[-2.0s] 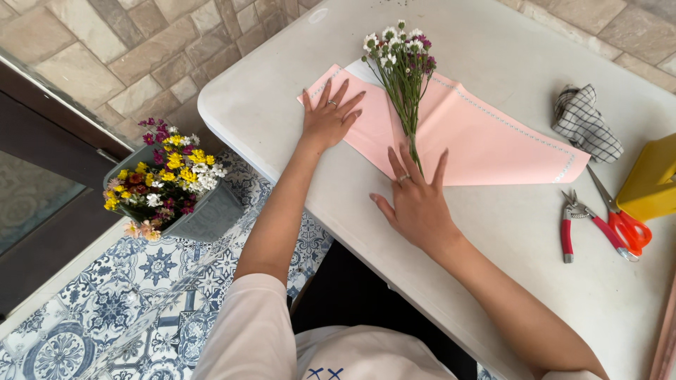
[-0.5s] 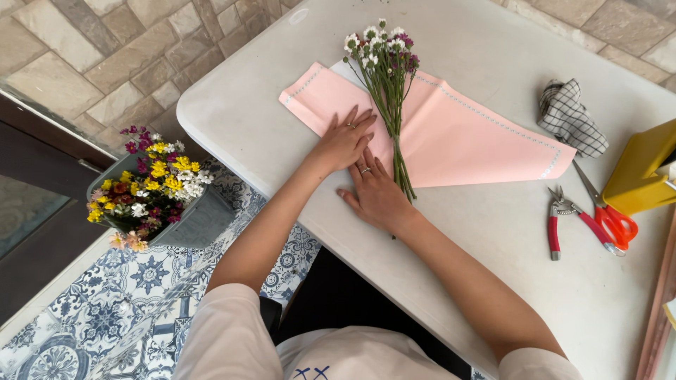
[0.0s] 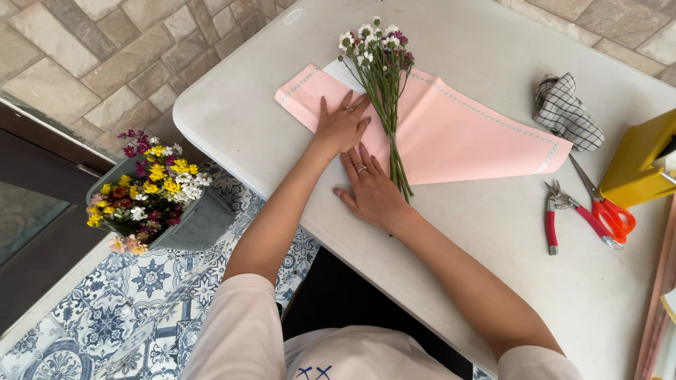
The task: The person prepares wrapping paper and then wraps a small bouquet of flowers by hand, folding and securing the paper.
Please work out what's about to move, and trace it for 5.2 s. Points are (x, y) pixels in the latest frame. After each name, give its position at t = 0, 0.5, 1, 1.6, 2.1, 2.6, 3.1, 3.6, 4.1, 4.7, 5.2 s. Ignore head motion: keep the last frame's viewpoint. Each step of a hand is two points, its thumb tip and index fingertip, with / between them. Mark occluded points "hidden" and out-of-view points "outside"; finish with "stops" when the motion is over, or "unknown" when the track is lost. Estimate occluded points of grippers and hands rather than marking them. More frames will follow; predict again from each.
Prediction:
pink wrapping paper: (425, 129) (426, 130) (426, 130) (426, 130) (424, 131) (427, 131) (437, 128) stops
left hand: (367, 121)/(370, 100) (377, 128)/(369, 100) (365, 121)/(365, 102) (372, 130)/(362, 110) (369, 129)/(357, 109) (343, 115)/(295, 102) (376, 138)/(364, 94) (390, 131)/(384, 90) (389, 136)/(390, 94) (388, 113)/(393, 93) (390, 89)/(393, 79)
right hand: (337, 192)/(344, 157) (337, 194)/(345, 160) (356, 197)/(374, 173) (384, 163)/(392, 154) (380, 166)/(380, 140) (376, 163)/(380, 138) (374, 169)/(378, 146) (384, 163)/(385, 156) (384, 161)/(387, 161) (385, 161)/(386, 156) (398, 166)/(390, 165)

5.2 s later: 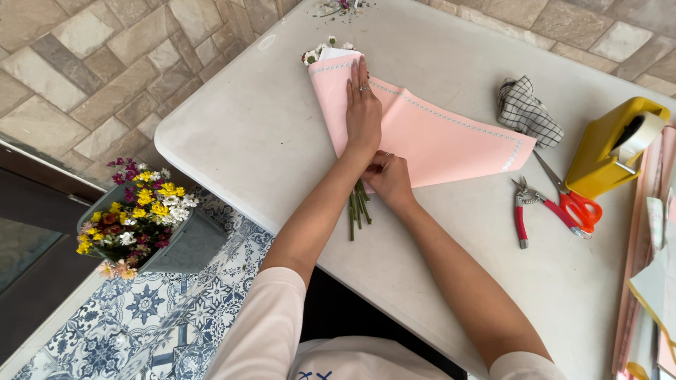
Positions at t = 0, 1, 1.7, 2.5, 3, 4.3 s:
small bouquet of white and purple flowers: (346, 114) (343, 113) (349, 112) (347, 114) (347, 113) (373, 99)
pink wrapping paper: (407, 133) (391, 136) (393, 137) (395, 137) (395, 137) (375, 137)
left hand: (360, 102)/(362, 93) (312, 155)/(317, 140) (303, 147)/(280, 121) (307, 144)/(269, 108) (331, 139)/(323, 109) (351, 157)/(341, 119)
right hand: (370, 173)/(362, 173) (353, 171)/(344, 159) (352, 174)/(349, 158) (346, 177)/(342, 163) (347, 177)/(343, 161) (641, 152)/(640, 172)

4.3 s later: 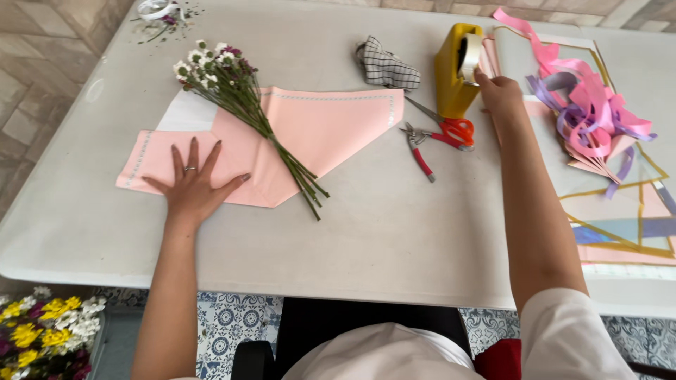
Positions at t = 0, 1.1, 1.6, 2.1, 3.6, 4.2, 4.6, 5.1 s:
pink wrapping paper: (264, 146) (261, 145) (259, 147) (261, 148) (285, 144) stops
right hand: (477, 69)/(483, 84) (478, 79)/(472, 81) (469, 91)/(469, 105) (464, 99)/(468, 102) (210, 131)/(202, 84) (215, 129)/(207, 92) (229, 136)/(197, 123) (231, 140)/(207, 128)

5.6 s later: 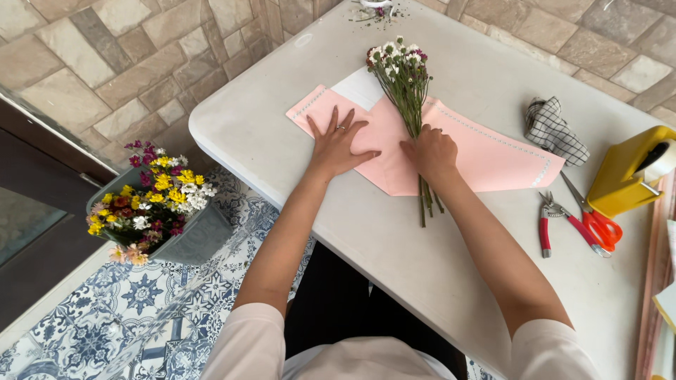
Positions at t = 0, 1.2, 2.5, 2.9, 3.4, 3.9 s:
small bouquet of white and purple flowers: (410, 108) (372, 107) (371, 113) (375, 111) (370, 110) (369, 112)
left hand: (378, 156)/(369, 124) (372, 158)/(366, 124) (362, 147)/(334, 131) (376, 144)/(369, 133) (402, 141)/(406, 122) (402, 158)/(397, 158)
right hand: (407, 142)/(428, 138) (371, 143)/(387, 138) (374, 147)/(381, 134) (377, 147)/(377, 139) (388, 148)/(390, 134) (498, 159)/(516, 184)

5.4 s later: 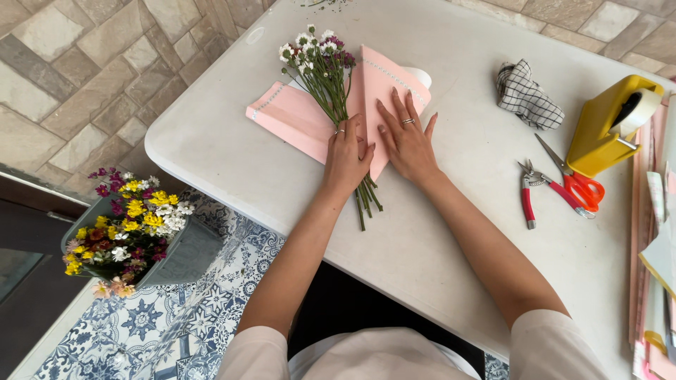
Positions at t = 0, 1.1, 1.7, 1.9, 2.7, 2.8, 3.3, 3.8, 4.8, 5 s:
left hand: (372, 146)/(362, 120) (368, 151)/(364, 143) (373, 155)/(366, 139) (372, 152)/(364, 139) (372, 154)/(363, 138) (372, 154)/(364, 139) (371, 152)/(362, 133) (376, 152)/(362, 130) (395, 171)/(369, 157) (395, 180)/(369, 159)
right hand: (380, 125)/(375, 103) (367, 131)/(359, 113) (361, 117)/(353, 99) (357, 106)/(355, 89) (357, 95)/(353, 79) (358, 90)/(354, 76) (359, 74)/(356, 58) (370, 73)/(367, 58) (364, 72)/(357, 57) (363, 73)/(356, 57)

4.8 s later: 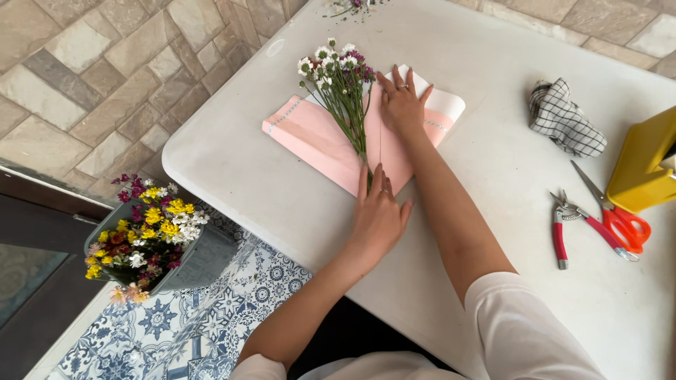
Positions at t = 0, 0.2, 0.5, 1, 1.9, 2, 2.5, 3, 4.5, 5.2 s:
left hand: (413, 198)/(387, 180) (413, 207)/(387, 182) (411, 206)/(389, 190) (405, 211)/(389, 187) (422, 229)/(399, 182) (421, 232)/(399, 186) (418, 231)/(396, 185) (417, 230)/(398, 186) (393, 182)/(401, 181) (386, 182)/(390, 173)
right hand: (386, 89)/(379, 72) (384, 90)/(378, 72) (383, 91)/(398, 55) (394, 152)/(385, 132) (438, 95)/(439, 79) (424, 134)/(418, 119) (414, 179)/(386, 166) (410, 124)/(388, 118) outside outside

